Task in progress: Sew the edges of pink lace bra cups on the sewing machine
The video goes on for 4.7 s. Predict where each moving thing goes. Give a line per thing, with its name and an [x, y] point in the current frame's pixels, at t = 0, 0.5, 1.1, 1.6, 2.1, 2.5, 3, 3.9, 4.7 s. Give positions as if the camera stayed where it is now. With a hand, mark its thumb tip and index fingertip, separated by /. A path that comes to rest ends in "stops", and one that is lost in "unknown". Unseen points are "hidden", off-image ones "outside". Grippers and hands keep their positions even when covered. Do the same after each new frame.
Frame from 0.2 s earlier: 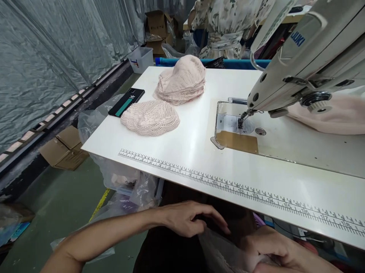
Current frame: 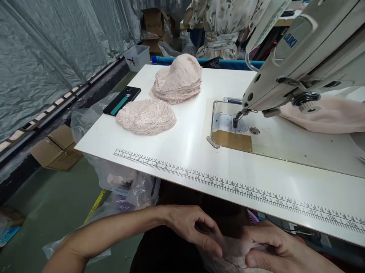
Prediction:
pink lace bra cup with mesh lining: [234, 258] [229, 253] [229, 246] [226, 241] [226, 238] [227, 239] [225, 243] [217, 237] [222, 248]
left hand: [234, 256]/[237, 246] [227, 244]/[232, 248] [214, 243]/[231, 233] [228, 253]/[234, 235] [233, 247]/[231, 236] [243, 251]/[234, 240] [237, 257]/[229, 243] [216, 245]/[214, 235] [232, 258]/[228, 249]
right hand: [249, 255]/[260, 267] [252, 241]/[260, 252] [253, 238]/[260, 250] [252, 234]/[263, 248] [248, 233]/[257, 246] [245, 234]/[252, 245] [248, 252]/[250, 252] [254, 248]/[243, 234] [240, 246]/[240, 252]

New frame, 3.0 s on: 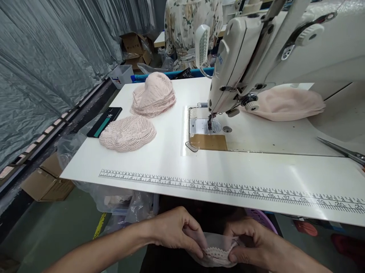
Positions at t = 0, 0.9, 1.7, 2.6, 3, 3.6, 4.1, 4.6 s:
pink lace bra cup with mesh lining: [217, 252] [209, 247] [215, 257] [213, 255] [216, 264] [216, 266] [216, 264] [215, 261]
left hand: [226, 264]/[222, 251] [209, 255]/[208, 245] [225, 267]/[223, 257] [225, 261]/[224, 255] [218, 265]/[222, 258] [223, 271]/[226, 261] [213, 259]/[220, 255] [212, 253]/[220, 252]
right hand: [239, 256]/[243, 256] [242, 250]/[234, 238] [230, 251]/[233, 258] [225, 263]/[234, 256] [237, 253]/[245, 256] outside [241, 264]/[245, 267] [238, 261]/[244, 263]

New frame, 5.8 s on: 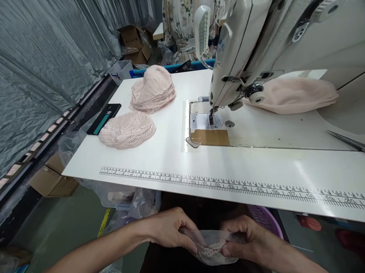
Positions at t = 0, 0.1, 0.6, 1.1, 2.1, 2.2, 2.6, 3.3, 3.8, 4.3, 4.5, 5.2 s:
pink lace bra cup with mesh lining: [212, 249] [212, 251] [212, 253] [209, 252] [208, 243] [207, 241] [203, 240] [207, 239] [207, 248] [206, 250] [207, 251] [212, 255]
left hand: [214, 255]/[222, 245] [211, 254]/[221, 245] [206, 250]/[219, 243] [202, 253]/[218, 243] [217, 250]/[217, 242] [215, 247]/[215, 239] [216, 259]/[213, 242] [217, 248]/[210, 241] [222, 265]/[212, 251] [226, 257]/[211, 253] [229, 254]/[215, 252] [240, 256]/[228, 249]
right hand: [232, 250]/[238, 256] [233, 250]/[239, 255] [234, 251]/[238, 254] [230, 250]/[235, 252] [225, 252]/[226, 246] [227, 250]/[230, 246] [222, 244]/[231, 246] [228, 240]/[232, 240] [223, 239]/[233, 251] [226, 248]/[228, 250] [226, 243]/[230, 252] [235, 255]/[240, 259]

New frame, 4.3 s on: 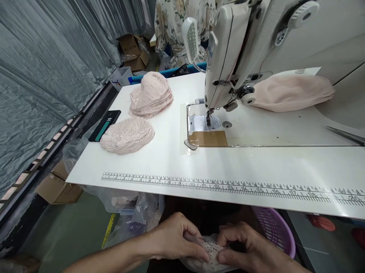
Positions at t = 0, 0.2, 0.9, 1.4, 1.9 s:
pink lace bra cup with mesh lining: [209, 255] [210, 255] [214, 259] [222, 262] [228, 263]
left hand: [228, 261]/[214, 258] [231, 257]/[217, 256] [242, 260]/[231, 253] [261, 265]/[245, 259] [271, 268]/[251, 255]
right hand: [229, 252]/[231, 254] [228, 247]/[233, 256] [238, 259]/[244, 263] unknown

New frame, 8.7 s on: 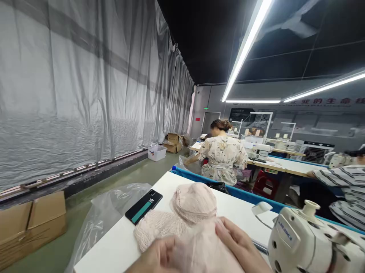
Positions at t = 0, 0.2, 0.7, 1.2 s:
pink lace bra cup with mesh lining: [202, 249] [201, 202] [203, 200] [198, 199]
left hand: outside/[208, 255] [205, 191]/[201, 182] [206, 190]/[204, 186] [199, 248]/[200, 256]
right hand: [231, 219]/[222, 227] [223, 178]/[221, 179] [225, 195]/[229, 192] [211, 254]/[208, 252]

